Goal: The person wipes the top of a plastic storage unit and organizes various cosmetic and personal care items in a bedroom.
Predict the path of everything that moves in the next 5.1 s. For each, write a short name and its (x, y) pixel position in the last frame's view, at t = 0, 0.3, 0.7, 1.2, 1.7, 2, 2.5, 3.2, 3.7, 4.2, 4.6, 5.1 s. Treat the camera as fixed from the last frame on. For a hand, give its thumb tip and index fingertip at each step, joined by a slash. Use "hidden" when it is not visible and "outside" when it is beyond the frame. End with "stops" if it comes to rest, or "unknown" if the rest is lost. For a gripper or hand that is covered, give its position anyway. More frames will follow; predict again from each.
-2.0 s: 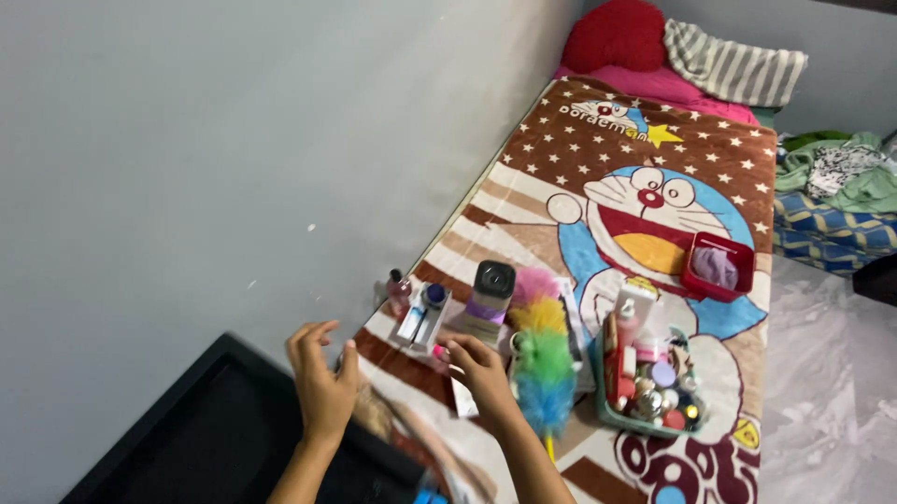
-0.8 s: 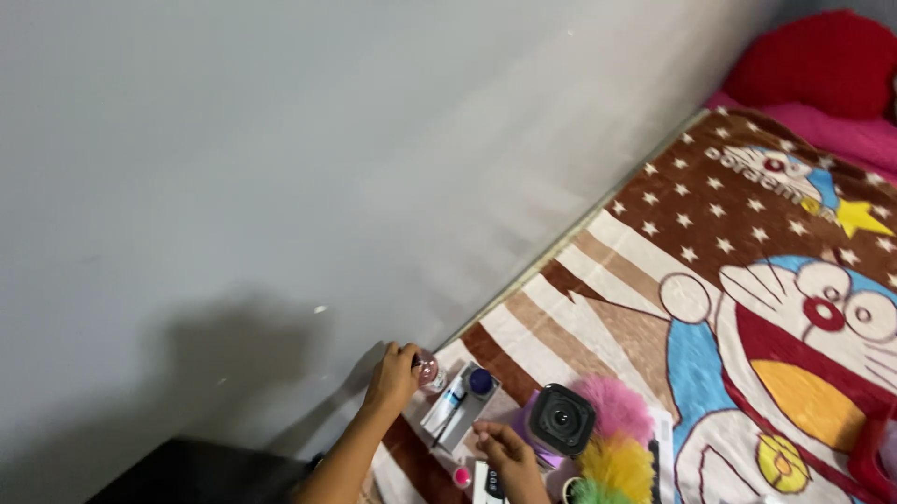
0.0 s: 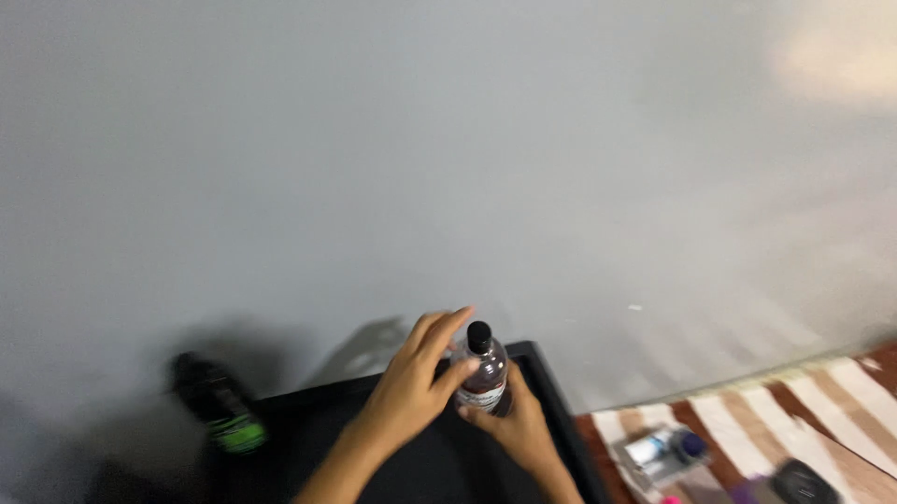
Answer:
clear bottle with black cap and red-white label: (481, 372) (280, 435) (228, 460) (238, 453) hidden hidden hidden hidden hidden hidden hidden (293, 459)
open white box holding toiletries: (662, 459) (662, 459) (662, 459) (662, 459) (662, 459) (662, 459) (662, 459) (662, 459) (668, 460) (678, 445) (700, 413) (535, 444)
small bottle with bright pink cap: (671, 500) (671, 500) (671, 500) (671, 500) (671, 500) (671, 500) (671, 500) (671, 500) outside outside (793, 426) (594, 407)
left hand: (468, 368)/(472, 323) (289, 490)/(241, 445) (260, 498)/(215, 469) (261, 488)/(221, 455) (338, 468)/(304, 438) (497, 482)/(478, 441) outside/(694, 481) (623, 446)/(618, 441) (628, 451)/(622, 447) (629, 442)/(624, 440) (643, 410)/(633, 408) (494, 457)/(487, 460)
right hand: (463, 413)/(490, 357) (268, 482)/(295, 424) outside/(260, 434) (241, 501)/(272, 432) (351, 462)/(364, 426) (530, 483)/(536, 454) outside outside outside outside (810, 438)/(817, 421) (620, 413)/(616, 390)

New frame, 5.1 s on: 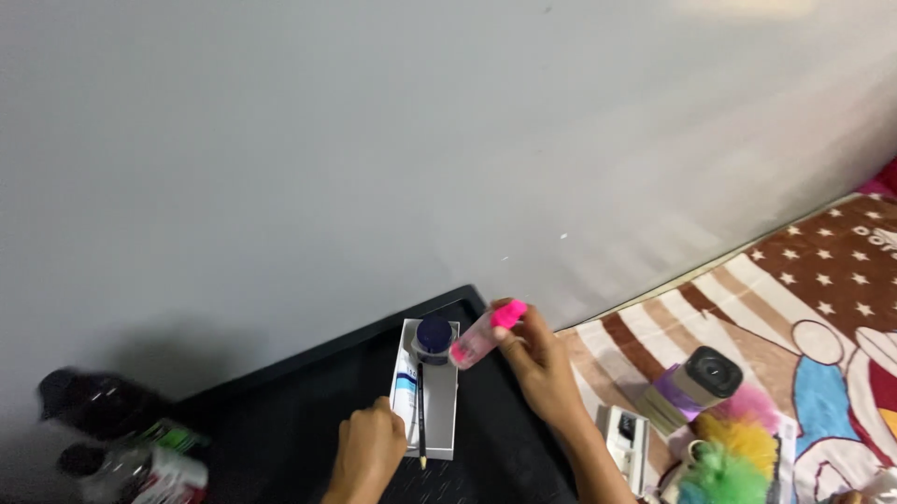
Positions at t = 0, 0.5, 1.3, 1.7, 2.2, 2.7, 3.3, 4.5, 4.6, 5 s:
open white box holding toiletries: (426, 389) (395, 417) (380, 428) (380, 423) (379, 419) (391, 425) outside hidden hidden hidden
small bottle with bright pink cap: (486, 333) (414, 391) (404, 400) stops
white and blue tube: (405, 388) (380, 426) (368, 421) (375, 417) (374, 414) (372, 411) hidden hidden hidden hidden
left hand: (394, 415)/(388, 420) (394, 433)/(370, 402) (359, 409)/(351, 395) (363, 410)/(357, 400) (366, 418)/(354, 405) (385, 417)/(369, 393) (431, 440)/(403, 384) outside outside outside
right hand: (502, 331)/(498, 308) (404, 395)/(411, 369) (395, 450)/(379, 435) (382, 459)/(370, 451) (390, 460)/(378, 450) (399, 478)/(387, 465) outside outside outside outside

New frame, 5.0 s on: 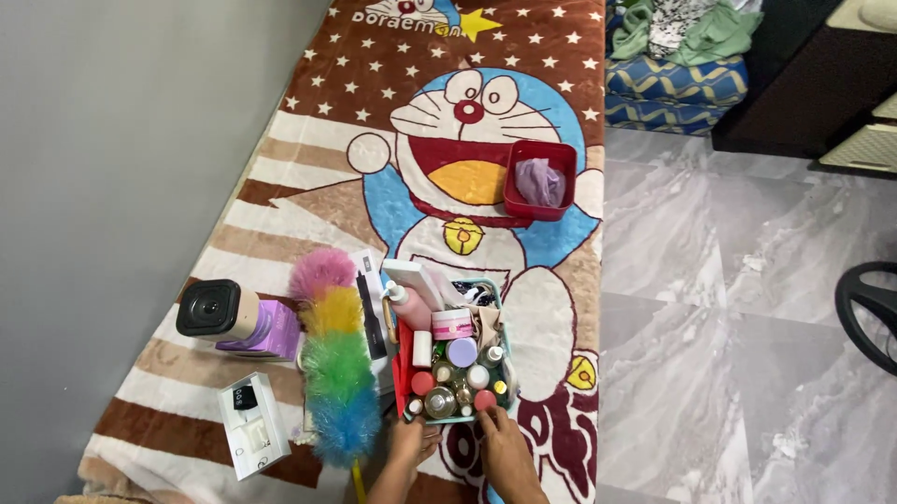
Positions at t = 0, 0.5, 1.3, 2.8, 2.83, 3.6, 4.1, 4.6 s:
teal basket of cosmetics: (451, 353) (454, 372) (444, 446) hidden hidden (418, 456) stops
clear perfume bottle with silver top: (439, 402) (439, 402) (439, 402) outside outside outside stops
small yellow bottle with pale cap: (443, 374) (443, 374) (443, 374) (443, 374) (443, 374) (443, 374) (443, 374) (336, 460)
left hand: (422, 415)/(427, 415) (411, 428)/(404, 414) outside/(383, 486) outside outside outside outside (394, 481)/(396, 479)
right hand: (492, 442)/(483, 410) (475, 456)/(473, 429) outside/(447, 501) outside outside outside outside outside

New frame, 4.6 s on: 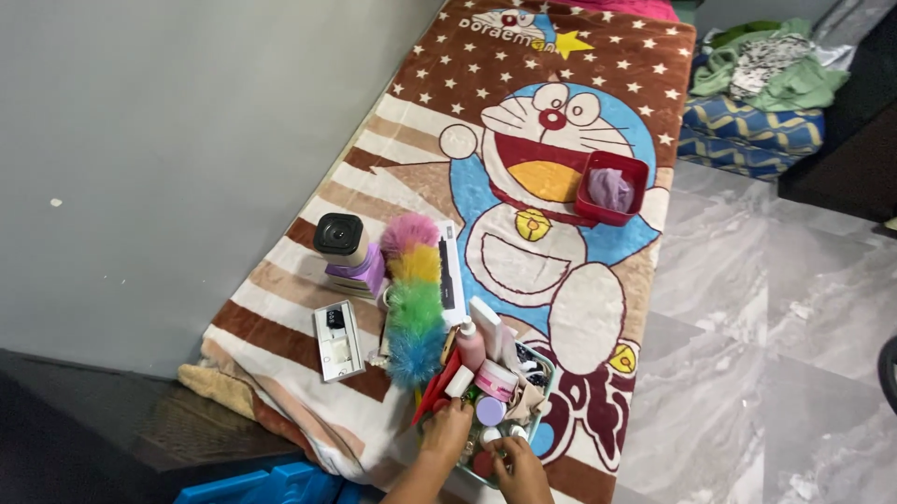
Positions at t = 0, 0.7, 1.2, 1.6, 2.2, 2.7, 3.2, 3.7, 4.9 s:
open white box holding toiletries: outside outside outside outside (15, 460) outside outside outside hidden
small yellow bottle with pale cap: (417, 422) (248, 457) outside outside outside outside outside outside hidden
left hand: (461, 418)/(462, 417) (220, 476)/(207, 459) outside outside outside outside outside outside (434, 442)/(434, 432)
right hand: (493, 456)/(491, 447) (287, 461)/(295, 416) outside outside (16, 489)/(27, 466) outside outside outside (510, 464)/(497, 458)

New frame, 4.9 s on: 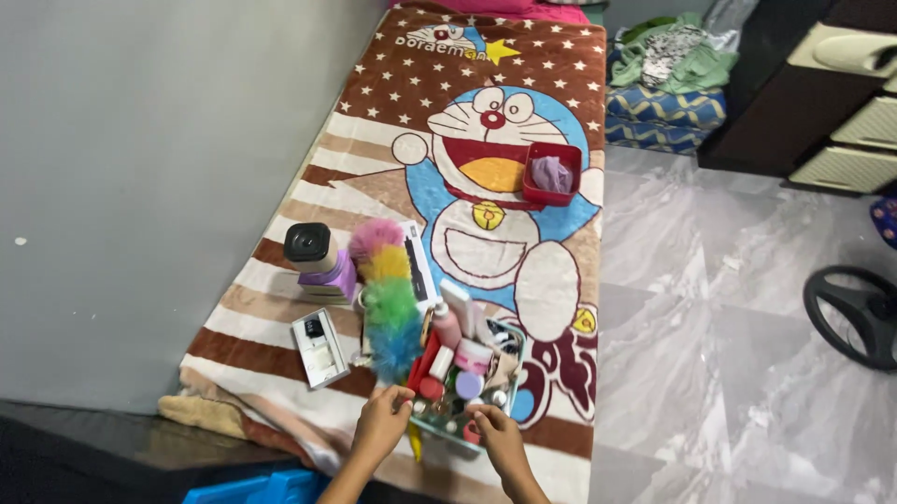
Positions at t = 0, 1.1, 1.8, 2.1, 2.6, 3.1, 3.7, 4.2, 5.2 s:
flat white rectangular box: (457, 304) (477, 269) (523, 271) stops
pink pump bottle: (446, 325) (436, 315) (460, 236) (466, 241) stops
thin white packet: (479, 323) (479, 323) (479, 323) (467, 296) (507, 246) stops
peach phone case: hidden hidden (443, 261) (436, 284) (427, 312) (410, 290) (422, 279) stops
beige cloth: (502, 370) (502, 370) (502, 370) (502, 370) (502, 370) (485, 356) (497, 291) (493, 250) (777, 224)
left hand: (408, 403)/(408, 394) (434, 297)/(433, 290) (458, 216)/(453, 212) (471, 228)/(465, 215) (436, 301)/(420, 290) (407, 252)/(404, 259) (477, 278)/(458, 250) (509, 243)/(494, 213) (838, 227)/(804, 177)
right hand: (478, 411)/(467, 409) (504, 262)/(507, 264) (512, 283)/(521, 298) (484, 282)/(489, 288) (478, 299)/(487, 293) (489, 320)/(490, 298) (520, 274)/(518, 271) (518, 258)/(514, 251) (847, 212)/(801, 211)

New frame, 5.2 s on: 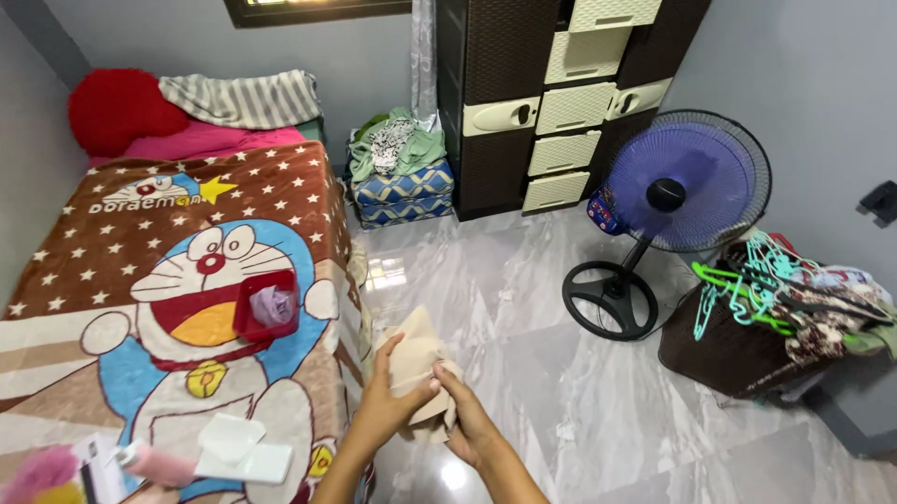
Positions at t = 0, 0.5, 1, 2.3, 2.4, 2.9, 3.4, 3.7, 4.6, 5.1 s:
beige cloth: (419, 372) (402, 221) (417, 151) (408, 130) (409, 133) (415, 139) (419, 151) (415, 148) (390, 167) (390, 167)
white cloth with yellow patch: hidden hidden hidden hidden hidden hidden hidden hidden (416, 125) (397, 131)
left hand: (435, 386)/(401, 334) (404, 215)/(382, 210) (416, 143)/(403, 143) (371, 154)/(367, 157) (375, 159)/(369, 162) (411, 168)/(410, 172) (364, 189)/(363, 186) (367, 187)/(363, 187) (404, 132)/(404, 130) (344, 133)/(339, 132)
right hand: (440, 365)/(418, 364) (419, 208)/(404, 220) (427, 143)/(416, 152) (410, 118)/(409, 124) (411, 121)/(411, 129) (394, 141)/(403, 130) (397, 151)/(406, 139) (393, 149)/(402, 136) (417, 131)/(422, 122) (358, 135)/(357, 129)

